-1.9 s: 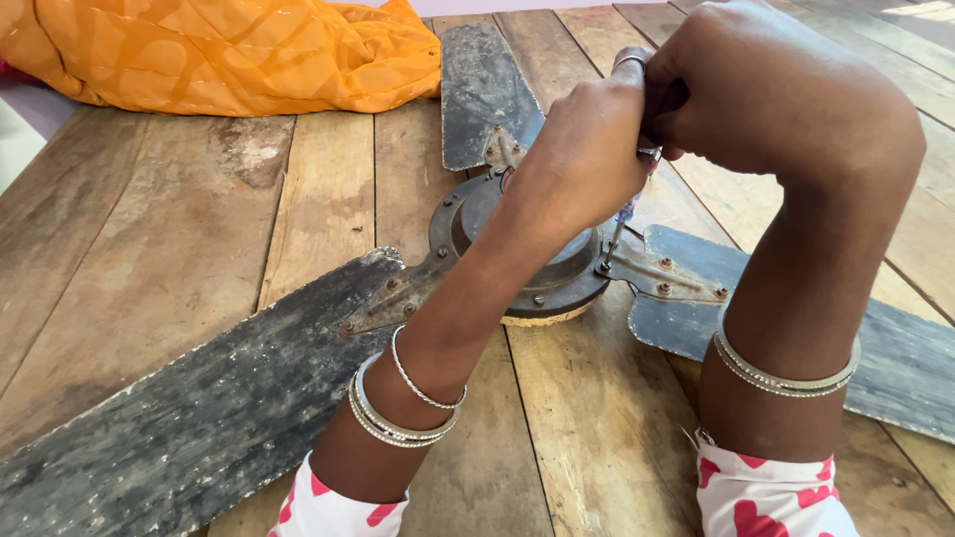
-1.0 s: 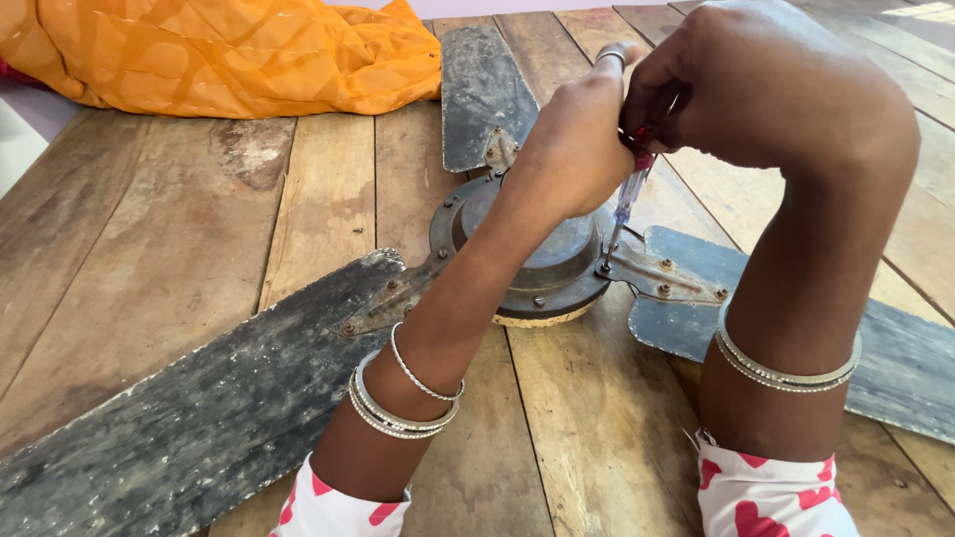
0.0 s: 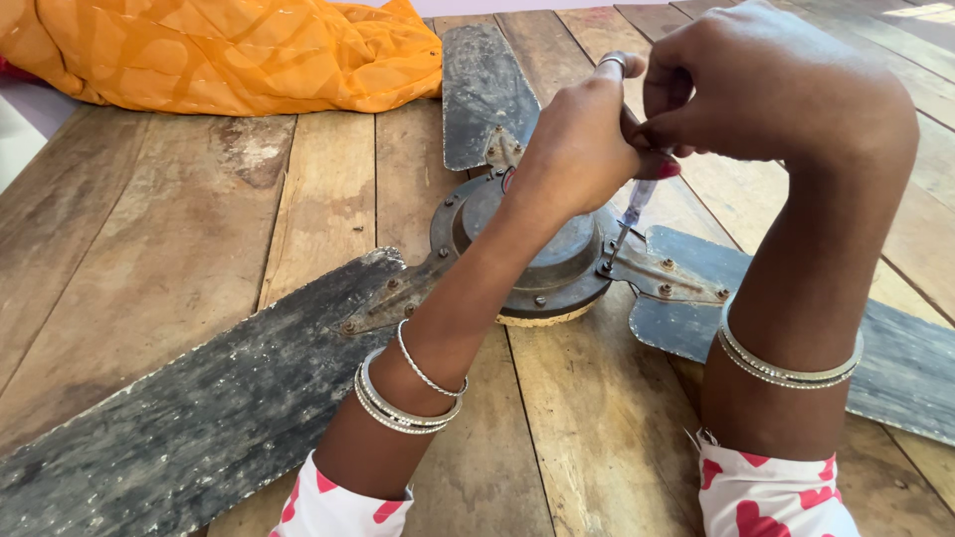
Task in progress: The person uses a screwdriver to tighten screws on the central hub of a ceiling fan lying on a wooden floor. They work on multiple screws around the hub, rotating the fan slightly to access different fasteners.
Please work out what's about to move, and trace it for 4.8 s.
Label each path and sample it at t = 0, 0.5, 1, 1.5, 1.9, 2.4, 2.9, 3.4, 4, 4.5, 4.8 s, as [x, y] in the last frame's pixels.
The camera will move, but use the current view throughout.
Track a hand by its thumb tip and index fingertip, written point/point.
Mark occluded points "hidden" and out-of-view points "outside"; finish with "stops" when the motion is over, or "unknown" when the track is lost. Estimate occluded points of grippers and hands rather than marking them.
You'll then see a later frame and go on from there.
clear screwdriver with red cap: [643, 191] [642, 193] [637, 194] [638, 189] [636, 187] [636, 189] [639, 190] [640, 192] [639, 197] [636, 199] [632, 210]
left hand: [675, 169]/[633, 61] [673, 170]/[635, 102] [689, 181]/[633, 106] [677, 166]/[642, 86] [676, 164]/[633, 61] [672, 163]/[640, 65] [677, 164]/[646, 62] [677, 165]/[644, 55] [684, 183]/[646, 72] [676, 177]/[635, 64] [678, 178]/[641, 69]
right hand: [674, 125]/[676, 124] [685, 124]/[673, 123] [693, 115]/[645, 114] [689, 118]/[641, 123] [677, 119]/[646, 114] [669, 129]/[644, 121] [683, 129]/[658, 121] [680, 136]/[664, 124] [669, 134]/[660, 134] [665, 145]/[646, 136] [662, 127]/[679, 133]

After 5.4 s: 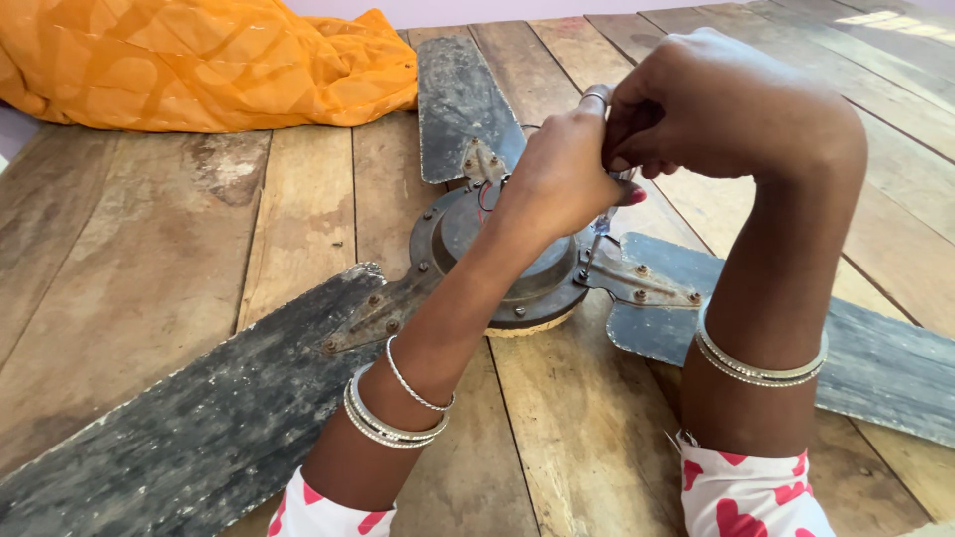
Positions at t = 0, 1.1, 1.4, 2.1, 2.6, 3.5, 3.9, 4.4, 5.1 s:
clear screwdriver with red cap: [606, 216] [633, 175] stops
left hand: [645, 196]/[609, 115] [646, 179]/[614, 119] [667, 182]/[628, 130] [658, 170]/[655, 126] [648, 171]/[647, 133] [643, 158]/[638, 151] [641, 157]/[635, 154] [642, 151]/[639, 153] [632, 142]/[637, 140]
right hand: [625, 143]/[621, 144] [651, 149]/[635, 131] [666, 153]/[649, 136] [672, 111]/[666, 105] [679, 111]/[670, 115] [686, 119]/[670, 111] [688, 121]/[666, 112] [691, 122]/[663, 112] [681, 112]/[657, 106]

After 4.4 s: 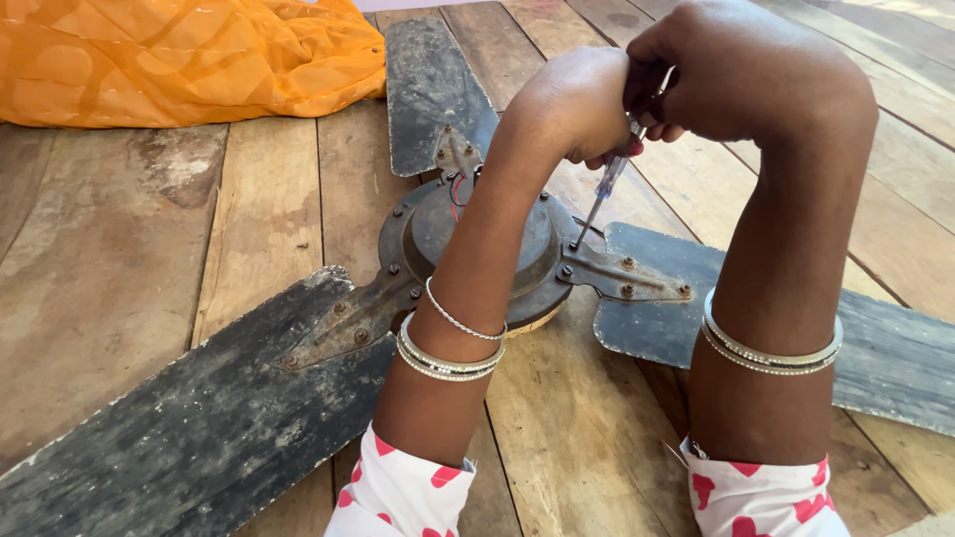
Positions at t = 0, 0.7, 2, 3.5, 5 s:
left hand: [621, 142]/[617, 144] [610, 132]/[615, 130] [627, 165]/[606, 112] [622, 162]/[600, 82] [611, 174]/[595, 157]
right hand: [672, 110]/[642, 99] [661, 99]/[636, 92] [652, 130]/[654, 127] [648, 119]/[638, 111] [645, 124]/[633, 131]

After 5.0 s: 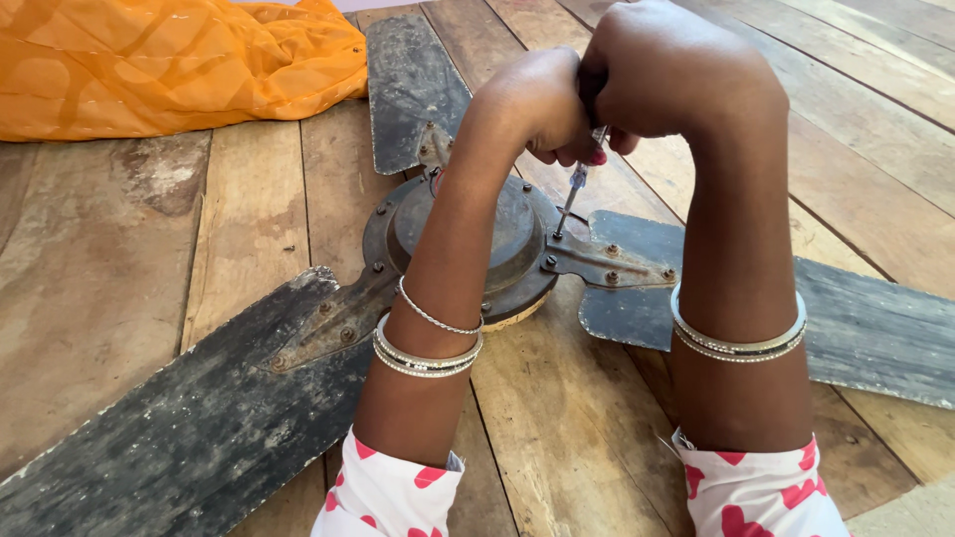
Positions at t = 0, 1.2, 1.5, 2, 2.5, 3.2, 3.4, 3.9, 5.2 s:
clear screwdriver with red cap: [583, 166] [577, 166] [586, 157] [581, 165] [580, 157] [528, 117] [517, 138] [379, 186] [296, 203]
left hand: [591, 160]/[575, 144] [596, 159]/[583, 145] [608, 168]/[582, 137] [608, 168]/[581, 141] [592, 154]/[575, 135] [540, 96]/[546, 34] [519, 95]/[520, 70] [386, 174]/[361, 113] [290, 188]/[284, 76]
right hand: [621, 108]/[611, 116] [610, 106]/[605, 91] [629, 105]/[595, 102] [623, 103]/[600, 96] [620, 106]/[595, 94] [531, 40]/[537, 24] [506, 60]/[507, 58] [346, 142]/[338, 119] [279, 158]/[277, 134]

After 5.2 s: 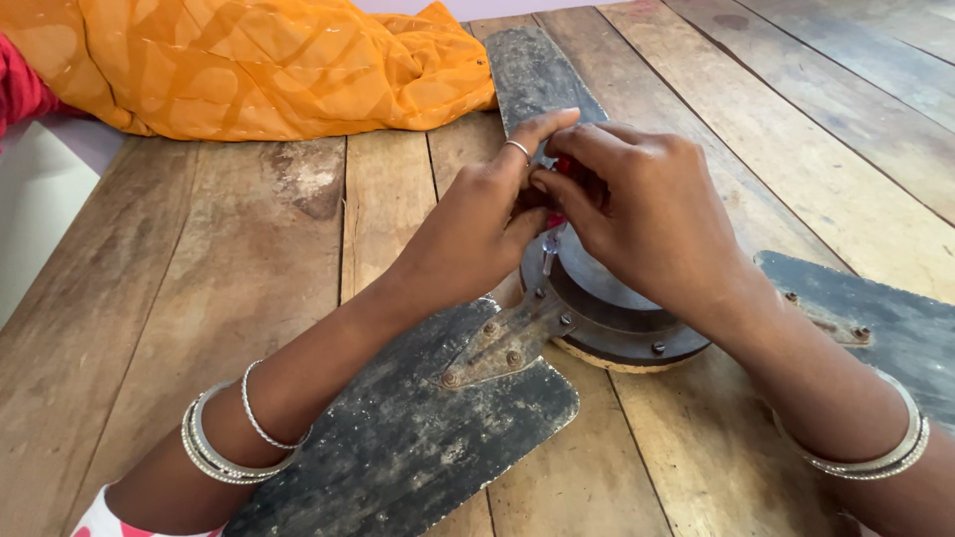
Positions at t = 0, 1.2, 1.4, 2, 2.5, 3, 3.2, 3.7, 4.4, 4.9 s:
clear screwdriver with red cap: [555, 225] [555, 232] [558, 233] [554, 223] [551, 230] [578, 258] [569, 271] [585, 242] [600, 245] [596, 267]
left hand: [538, 210]/[572, 104] [554, 219]/[559, 120] [560, 222]/[554, 130] [580, 226]/[557, 149] [579, 236]/[549, 168] [580, 246]/[547, 172] [577, 240]/[542, 171] [582, 233]/[560, 149] [591, 247]/[563, 156] [595, 246]/[561, 151]
right hand: [551, 182]/[550, 158] [544, 187]/[543, 154] [546, 189]/[542, 152] [560, 210]/[544, 188] [571, 213]/[519, 184] [535, 215]/[545, 197] [552, 214]/[557, 193] [593, 208]/[570, 205] [593, 223]/[587, 207] [601, 219]/[586, 208]

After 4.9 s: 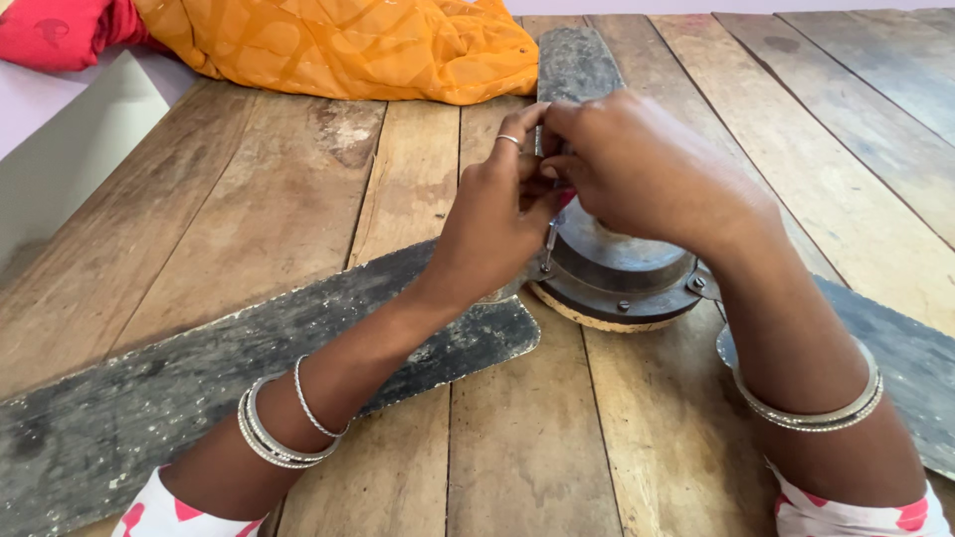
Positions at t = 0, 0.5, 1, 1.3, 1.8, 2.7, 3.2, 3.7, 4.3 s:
left hand: [565, 189]/[544, 97] [572, 199]/[549, 115] [566, 192]/[536, 100] [569, 199]/[543, 117] [577, 208]/[542, 119] [570, 204]/[540, 126] [584, 212]/[549, 128] [573, 203]/[542, 118] [583, 215]/[547, 143]
right hand: [568, 159]/[558, 149] [571, 175]/[575, 167] [553, 165]/[556, 145] [553, 166]/[549, 154] [556, 173]/[567, 172] [557, 170]/[577, 179] [577, 187]/[553, 172] [571, 170]/[571, 164] [566, 184]/[561, 178]

